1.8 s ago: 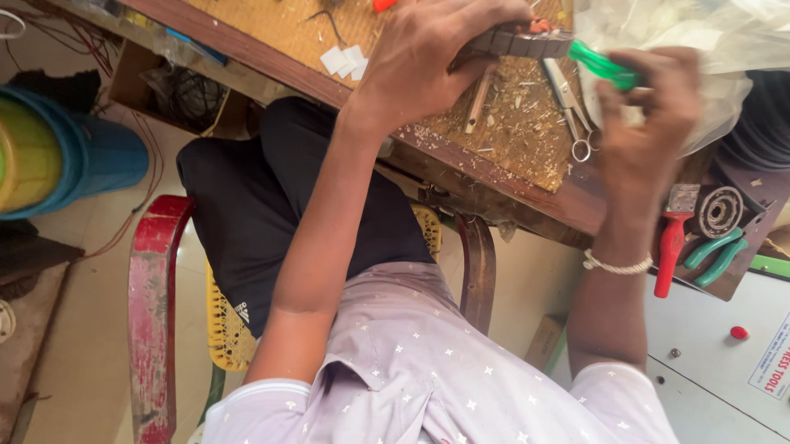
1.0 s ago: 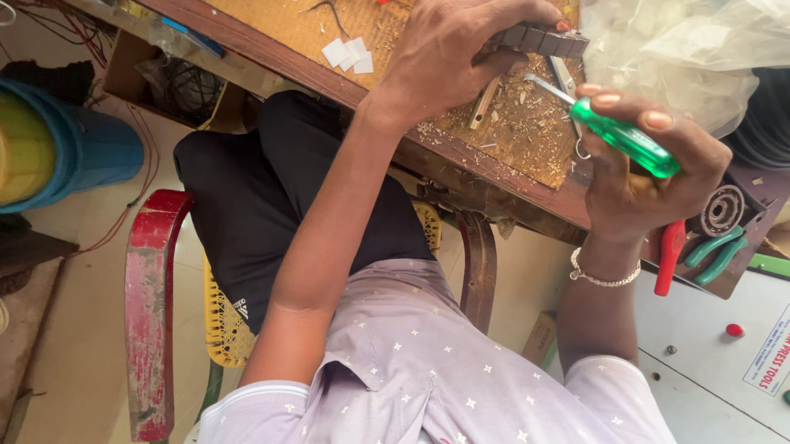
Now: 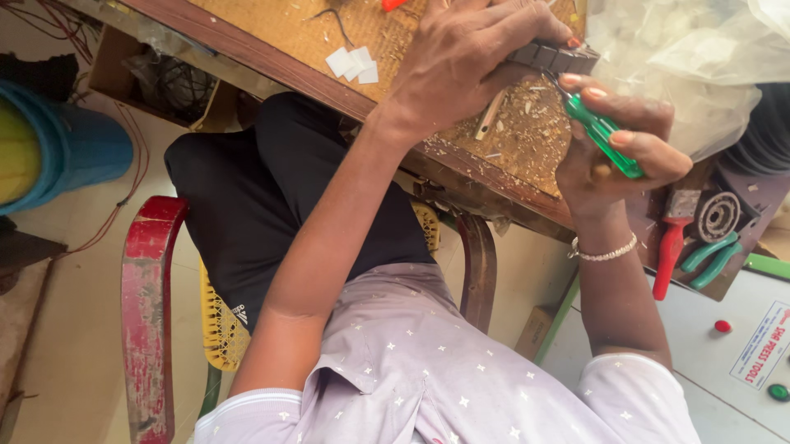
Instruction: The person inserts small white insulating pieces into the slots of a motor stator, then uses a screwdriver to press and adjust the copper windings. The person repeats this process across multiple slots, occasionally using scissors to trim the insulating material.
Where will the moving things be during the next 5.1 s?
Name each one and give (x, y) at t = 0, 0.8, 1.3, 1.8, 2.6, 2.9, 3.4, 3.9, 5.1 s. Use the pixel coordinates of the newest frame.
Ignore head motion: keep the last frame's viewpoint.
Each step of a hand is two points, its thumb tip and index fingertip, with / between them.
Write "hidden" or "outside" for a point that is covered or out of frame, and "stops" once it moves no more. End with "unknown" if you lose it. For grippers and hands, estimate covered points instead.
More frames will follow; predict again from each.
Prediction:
copper-wound motor stator with shaft: (546, 55) (566, 62) (584, 72) (577, 69) (563, 60) (572, 67) (572, 63) (527, 51) (527, 51)
green-handled screwdriver: (592, 123) (657, 131) (642, 133) (596, 148) hidden hidden hidden hidden hidden
steel scissors: (589, 114) (589, 114) (589, 114) (589, 114) (589, 114) (589, 114) (589, 114) (589, 114) (619, 239)
left hand: (544, 68)/(558, 37) (540, 64)/(568, 29) (528, 67)/(580, 43) (522, 56)/(573, 26) (526, 57)/(563, 23) (529, 58)/(577, 32) (526, 55)/(562, 46) (414, 78)/outside (338, 117)/(331, 114)
right hand: (568, 123)/(625, 137) (645, 135)/(701, 130) (630, 132)/(673, 132) (586, 152)/(626, 150) (614, 59)/(635, 50) (555, 78)/(573, 23) (535, 80)/(551, 25) (636, 142)/(641, 134) (592, 276)/(626, 240)

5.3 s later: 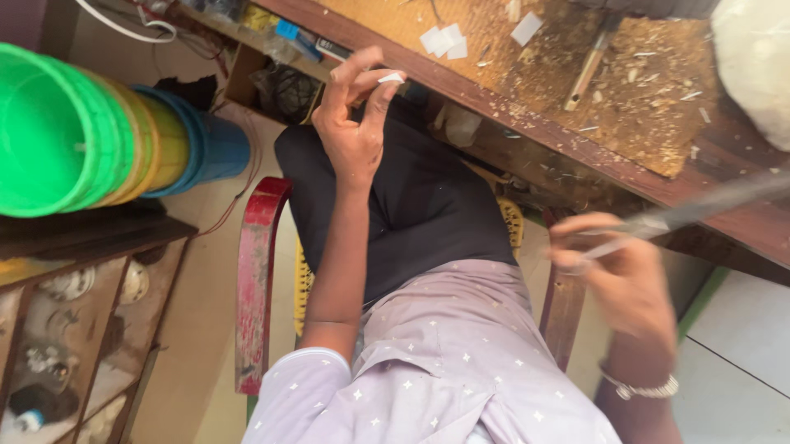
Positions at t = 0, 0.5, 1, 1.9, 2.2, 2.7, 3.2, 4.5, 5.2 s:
steel scissors: (667, 220) (442, 139) (440, 143) (439, 146) (443, 130) (436, 150) (440, 154) (739, 106) (739, 106)
small white insulating piece: (391, 79) (416, 102) (420, 111) (404, 111) (389, 109) (414, 115) (417, 122) (502, 182) (625, 218)
left hand: (397, 86)/(382, 66) (408, 98)/(407, 90) (414, 103)/(417, 103) (397, 101)/(399, 101) (380, 109)/(382, 109) (406, 113)/(409, 109) (410, 118)/(409, 113) (494, 187)/(497, 176) (619, 235)/(631, 224)
right hand: (565, 259)/(569, 235) (450, 222)/(431, 185) (448, 221)/(430, 188) (450, 209)/(442, 195) (446, 208)/(433, 178) (447, 229)/(426, 193) (452, 230)/(433, 198) (709, 187)/(710, 153) (614, 230)/(641, 229)

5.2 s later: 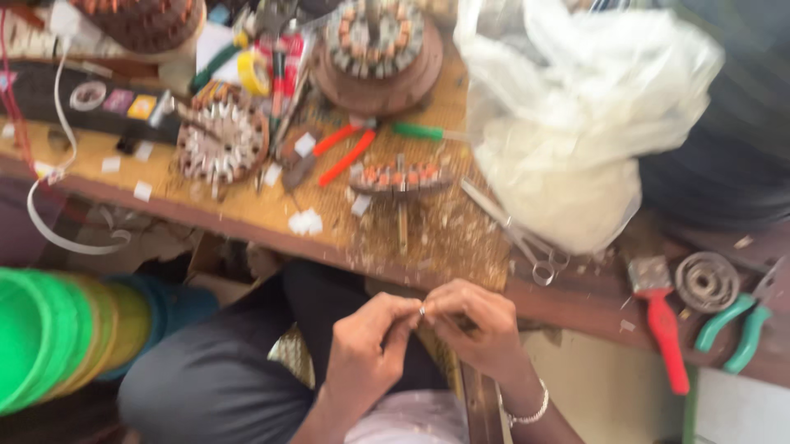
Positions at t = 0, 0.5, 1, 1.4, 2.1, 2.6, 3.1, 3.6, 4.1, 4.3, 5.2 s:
copper-wound motor stator with shaft: (401, 180) (401, 180) (401, 180) (401, 180) (401, 180) (401, 180) (401, 180) (401, 180) (401, 180) (401, 180) (414, 194)
small white insulating piece: (422, 310) (426, 316) (409, 271) (418, 277) (404, 284) (410, 298) (405, 287) (408, 297) (438, 270) (460, 232) (436, 202)
left hand: (418, 321)/(418, 312) (416, 320)/(419, 313) (402, 276)/(401, 270) (424, 280)/(418, 269) (395, 286)/(388, 274) (405, 297)/(402, 295) (397, 286)/(389, 278) (404, 297)/(395, 282) (435, 277)/(421, 247) (423, 252)/(420, 207) (417, 205)/(415, 176)
right hand: (429, 320)/(436, 314) (421, 320)/(434, 314) (422, 275)/(424, 268) (433, 282)/(430, 273) (411, 288)/(415, 280) (409, 296)/(414, 289) (407, 292)/(416, 281) (422, 297)/(432, 293) (451, 269)/(460, 268) (462, 230)/(472, 223) (443, 200)/(440, 196)

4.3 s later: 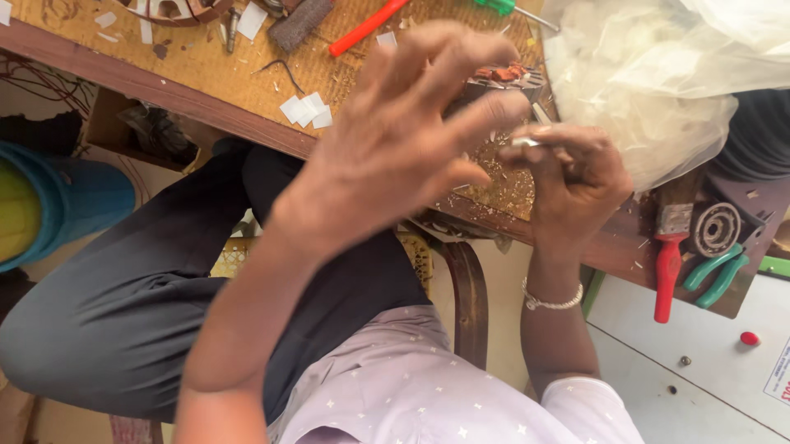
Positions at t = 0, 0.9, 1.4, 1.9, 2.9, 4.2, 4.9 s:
copper-wound motor stator with shaft: (500, 79) (479, 70) (480, 66) (497, 71) (483, 74) (476, 63) (475, 61)
small white insulating piece: (525, 142) (508, 90) (503, 83) (516, 87) (501, 86) (489, 76) hidden
left hand: (476, 176)/(505, 109) (475, 88)/(495, 35) (469, 80)/(490, 50) (473, 81)/(501, 49) (474, 102)/(479, 56) (470, 90)/(464, 72) (477, 93)/(470, 68)
right hand: (529, 140)/(547, 131) (517, 85)/(526, 83) (517, 91)/(524, 75) (518, 90)/(530, 87) (507, 94)/(509, 86) (503, 94)/(490, 77) (500, 97)/(484, 76)

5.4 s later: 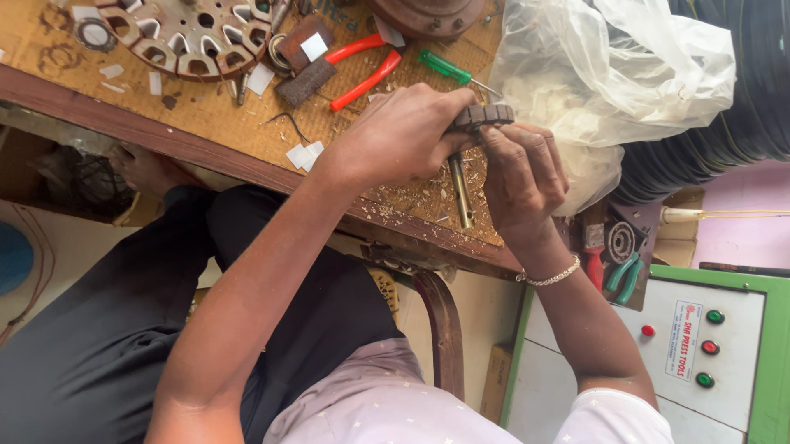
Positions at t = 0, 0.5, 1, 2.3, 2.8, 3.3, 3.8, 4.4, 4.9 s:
copper-wound motor stator with shaft: (472, 118) (479, 122) (463, 131) (451, 134) (453, 136) (453, 140) (459, 137) (452, 129) (447, 132)
left hand: (467, 144)/(459, 119) (461, 136)/(489, 98) (455, 159)/(476, 98) (452, 172)/(452, 114) (441, 175)/(452, 119) (453, 176)/(456, 122) (457, 169)/(454, 117) (455, 164)/(445, 114) (453, 159)/(440, 116)
right hand: (493, 138)/(489, 127) (483, 132)/(526, 103) (465, 147)/(479, 112) (448, 157)/(466, 115) (450, 163)/(468, 121) (454, 165)/(466, 120) (458, 153)/(473, 110) (456, 145)/(465, 109) (446, 153)/(460, 112)

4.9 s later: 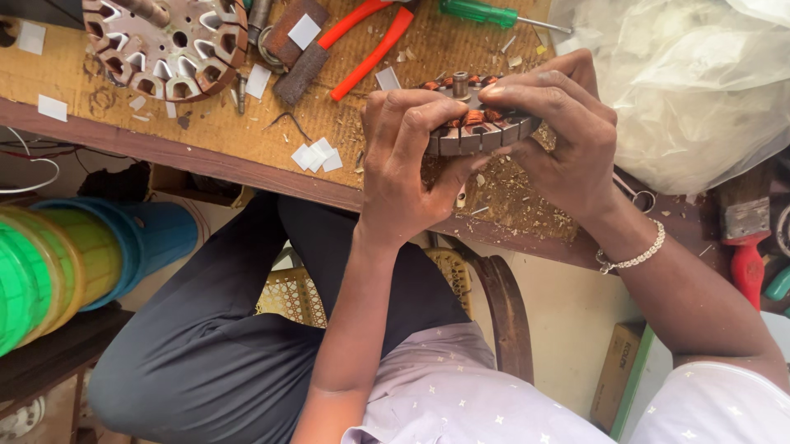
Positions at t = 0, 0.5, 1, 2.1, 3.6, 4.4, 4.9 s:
copper-wound motor stator with shaft: (475, 121) (478, 118) (478, 121) (475, 120) (473, 124) (457, 112) (466, 108)
green-handled screwdriver: (501, 16) (501, 16) (501, 16) (501, 16) (510, 7) (642, 166) (599, 170)
left hand: (488, 153)/(457, 105) (484, 149)/(456, 106) (482, 149)/(456, 111) (489, 160)/(462, 106) (477, 158)/(455, 128) (452, 137)/(438, 106) (462, 135)/(460, 97)
right hand: (479, 145)/(493, 91) (480, 146)/(496, 82) (489, 130)/(496, 100) (495, 128)/(492, 86) (564, 34)/(530, 12) (616, 160)/(668, 141) (573, 166)/(627, 154)

